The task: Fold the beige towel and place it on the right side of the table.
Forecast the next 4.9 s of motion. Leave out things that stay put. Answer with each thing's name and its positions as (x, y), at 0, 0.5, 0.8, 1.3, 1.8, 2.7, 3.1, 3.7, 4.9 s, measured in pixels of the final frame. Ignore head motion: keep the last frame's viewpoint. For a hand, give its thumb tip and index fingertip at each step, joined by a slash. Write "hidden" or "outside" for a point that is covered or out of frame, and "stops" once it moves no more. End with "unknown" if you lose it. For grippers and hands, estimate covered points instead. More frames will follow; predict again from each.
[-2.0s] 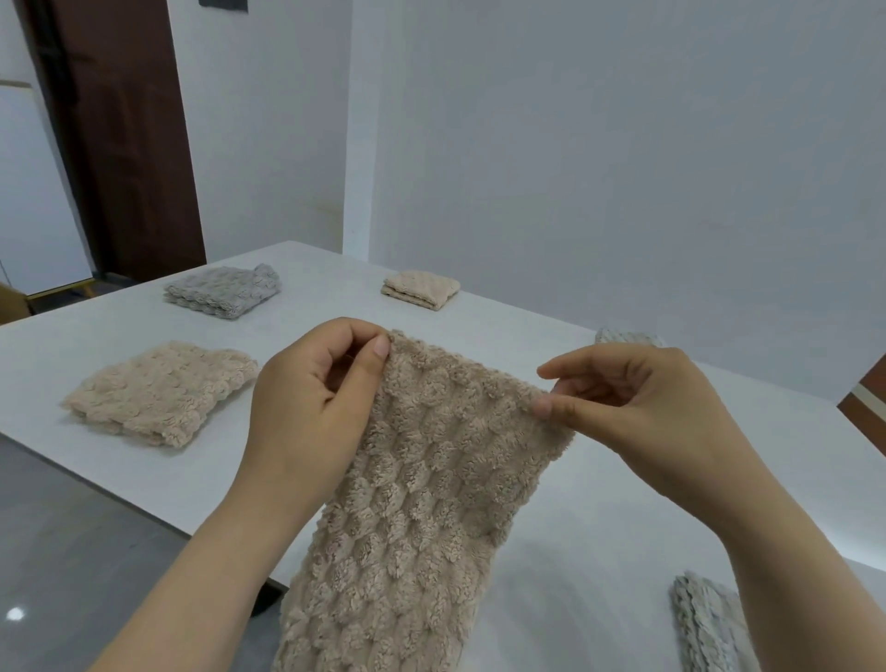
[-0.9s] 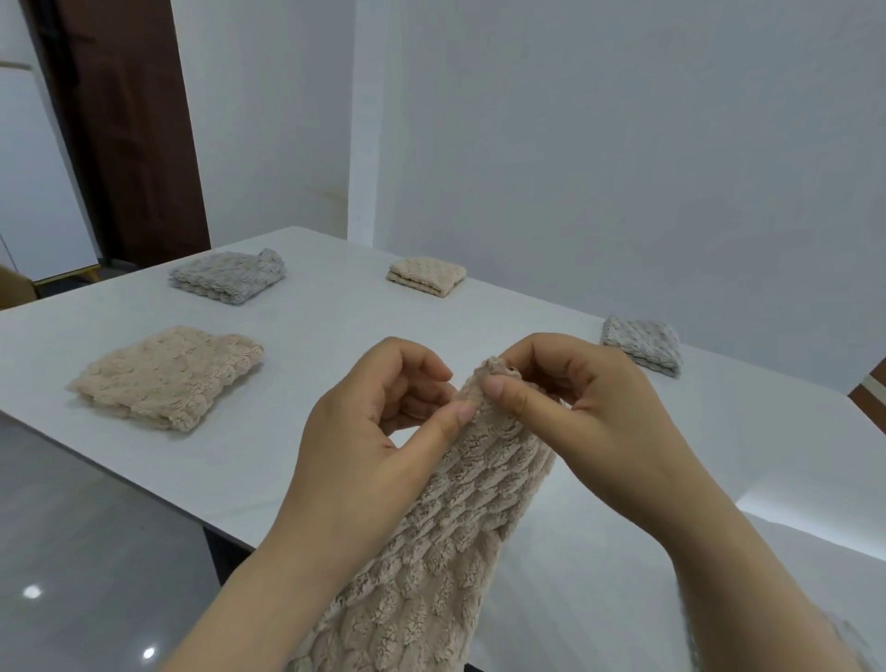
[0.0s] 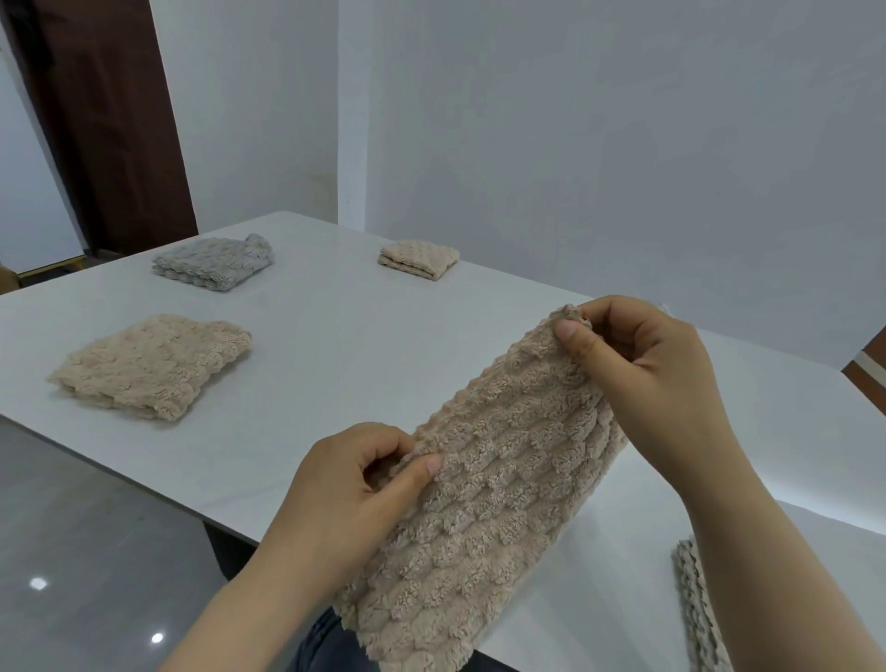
beige textured towel: (485, 492) (503, 487) (501, 472) (495, 501) (487, 487) (489, 459) (483, 477) (475, 491) (425, 463)
left hand: (440, 454)/(416, 486) (421, 487)/(378, 516) (377, 455)/(356, 494) (360, 453)/(363, 448) (341, 396)/(350, 414) (459, 399)/(463, 397) (472, 414)/(472, 402) (463, 419)/(462, 417) (377, 377)/(382, 386)
right hand: (557, 324)/(560, 340) (603, 334)/(599, 348) (623, 344)/(616, 356) (621, 383)/(615, 399) (637, 393)/(633, 405) (524, 406)/(535, 416) (527, 411)/(510, 407) (486, 428)/(497, 420) (498, 455)/(528, 457)

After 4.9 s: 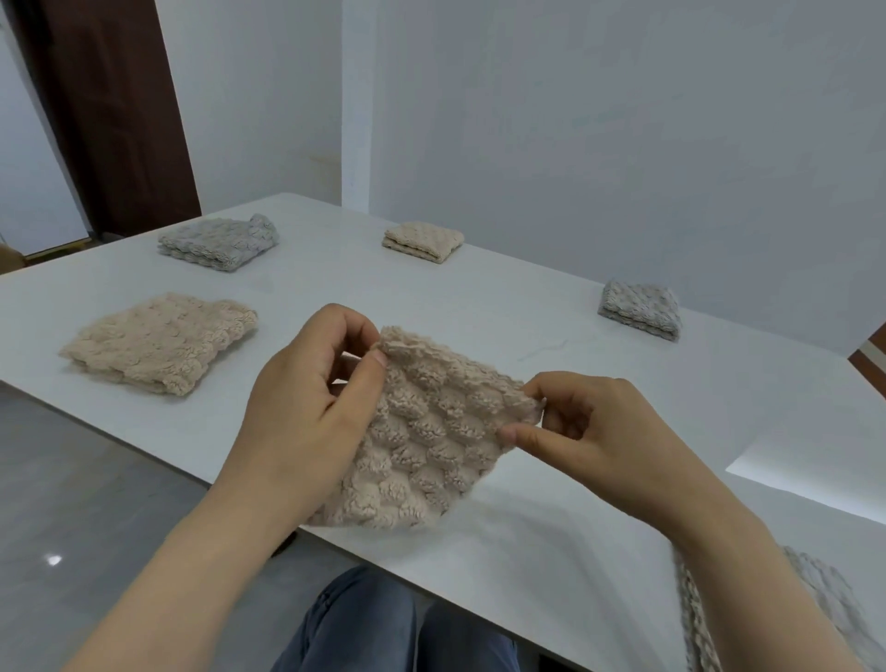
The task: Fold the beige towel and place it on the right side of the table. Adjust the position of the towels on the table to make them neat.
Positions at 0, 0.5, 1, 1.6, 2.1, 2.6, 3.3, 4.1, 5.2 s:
beige textured towel: (429, 432) (447, 448) (478, 441) (625, 456) (807, 474) (853, 479) (830, 468) stops
left hand: (382, 348)/(387, 357) (379, 349)/(387, 356) (428, 363)/(420, 352) (609, 435)/(611, 390) (798, 445)/(775, 411) (849, 464)/(823, 420) (789, 430)/(772, 398) (568, 411)/(563, 375) (504, 301)/(504, 289)
right hand: (502, 427)/(531, 430) (507, 394)/(519, 373) (524, 409)/(510, 420) (672, 421)/(680, 457) (856, 447)/(843, 461) outside (865, 443)/(871, 421) (651, 440)/(658, 403) (557, 336)/(563, 318)

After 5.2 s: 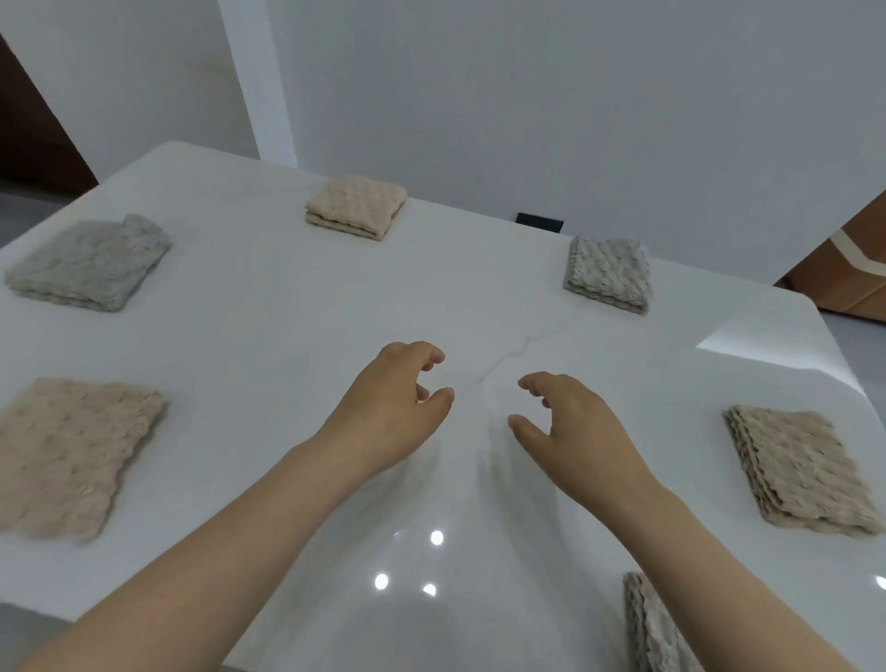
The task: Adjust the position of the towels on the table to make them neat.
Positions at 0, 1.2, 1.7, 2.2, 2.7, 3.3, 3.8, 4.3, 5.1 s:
beige textured towel: (72, 454) (72, 454) (72, 454) (72, 454) (72, 454) (57, 453) (66, 457) (108, 467) (135, 457)
left hand: (449, 382)/(449, 353) outside outside outside outside outside (4, 439)/outside (50, 451)/(32, 446) (79, 443)/(81, 437)
right hand: (514, 408)/(521, 371) outside/(46, 369) (15, 363)/(66, 324) outside/(50, 364) outside/(33, 424) (79, 455)/(126, 451) (90, 469)/(113, 473) (134, 483)/(153, 490) (163, 470)/(183, 478)

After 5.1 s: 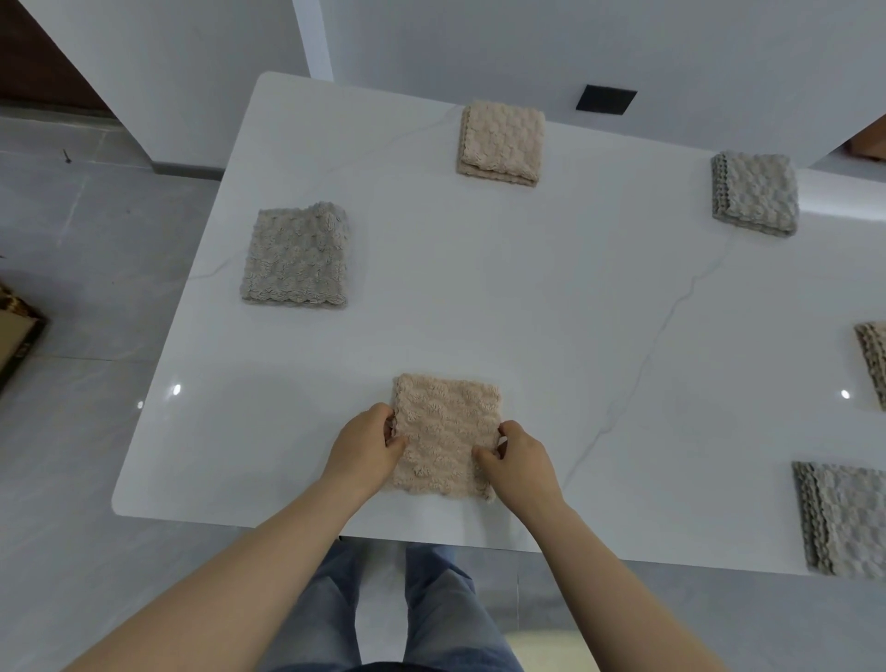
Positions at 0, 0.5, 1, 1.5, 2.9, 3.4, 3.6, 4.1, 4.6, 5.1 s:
beige textured towel: (444, 435) (454, 435) (476, 437) (486, 441) stops
left hand: (403, 431)/(395, 425) (411, 431)/(406, 423) (436, 432)/(430, 424) (448, 436)/(435, 429) (183, 479)/(186, 448) (74, 425)/(86, 397) (81, 364)/(96, 342) (124, 285)/(142, 270) (90, 211)/(115, 207) (216, 170)/(243, 174)
right hand: (483, 445)/(493, 447) (490, 446)/(502, 449) (515, 448)/(525, 451) (524, 451)/(535, 453) (261, 467)/(274, 433) (166, 426)/(189, 396) (173, 373)/(198, 347) (195, 321)/(223, 308) (144, 283)/(179, 284) (248, 256)/(274, 263)

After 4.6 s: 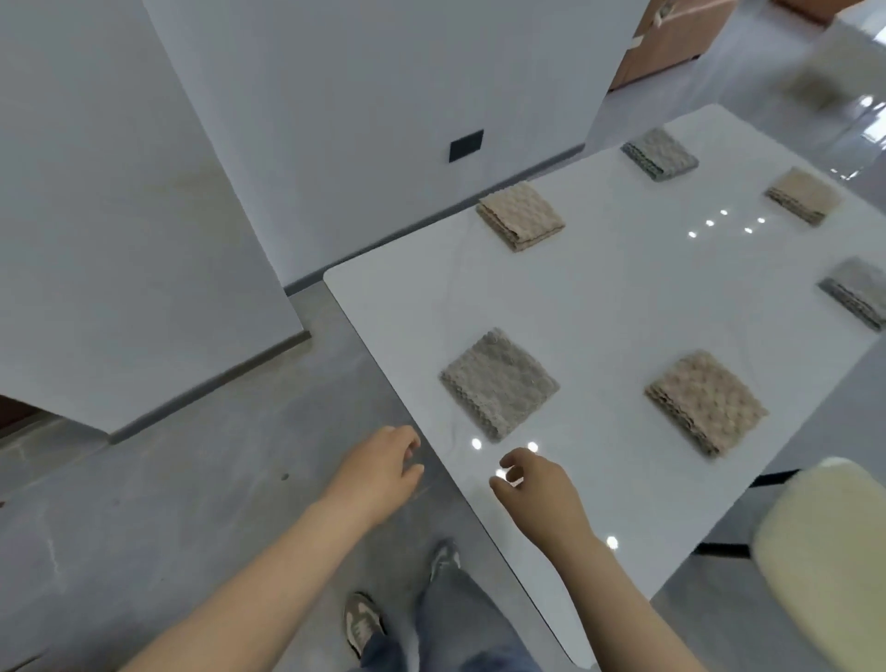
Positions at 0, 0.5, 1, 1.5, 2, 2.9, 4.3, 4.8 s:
gray textured towel: (498, 382) (498, 382) (502, 384) (496, 386) (490, 391) (482, 398) (493, 380) (495, 384)
left hand: (420, 454)/(419, 439) (448, 358)/(453, 349) (487, 349)/(504, 344) (486, 351)/(509, 332) (470, 362)/(503, 338) (460, 372)/(495, 344) (459, 355)/(473, 337) (383, 292)/(403, 280)
right hand: (496, 473)/(500, 457) (514, 401)/(518, 394) (522, 396)/(533, 388) (508, 389)/(540, 374) (498, 395)/(535, 381) (489, 403)/(526, 387) (499, 387)/(513, 374) (408, 330)/(433, 321)

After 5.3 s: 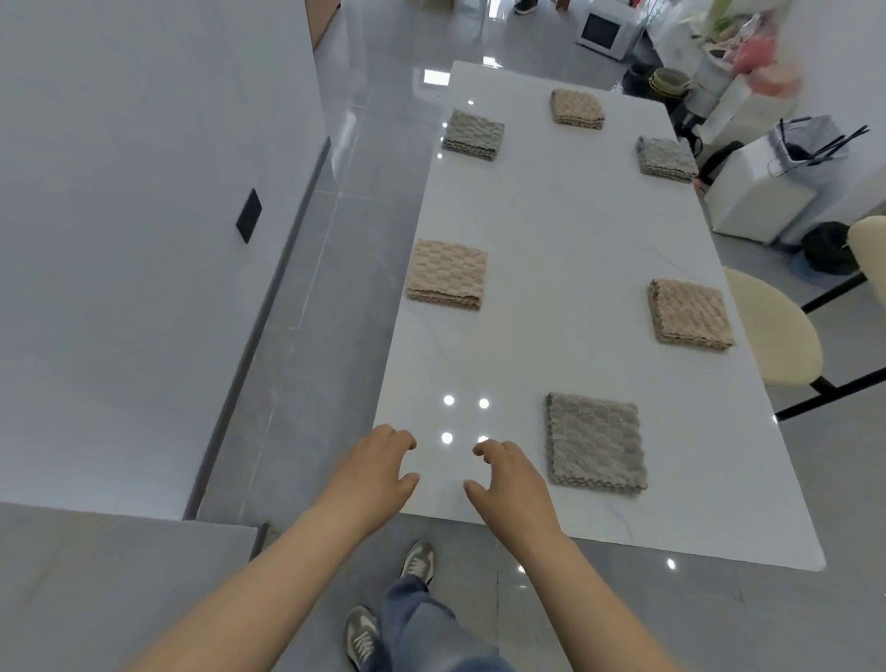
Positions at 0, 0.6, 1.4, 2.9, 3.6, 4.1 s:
beige textured towel: (447, 273) (447, 273) (447, 273) (449, 273) (458, 282) (467, 285)
left hand: (419, 460)/(417, 431) (428, 369)/(432, 349) (433, 309)/(450, 301) (430, 241)/(459, 246) (436, 251)/(477, 258) (445, 255)/(485, 260)
right hand: (470, 472)/(474, 438) (468, 390)/(478, 367) (454, 349)/(478, 340) (428, 269)/(469, 280) (440, 279)/(484, 288) (450, 280)/(494, 291)

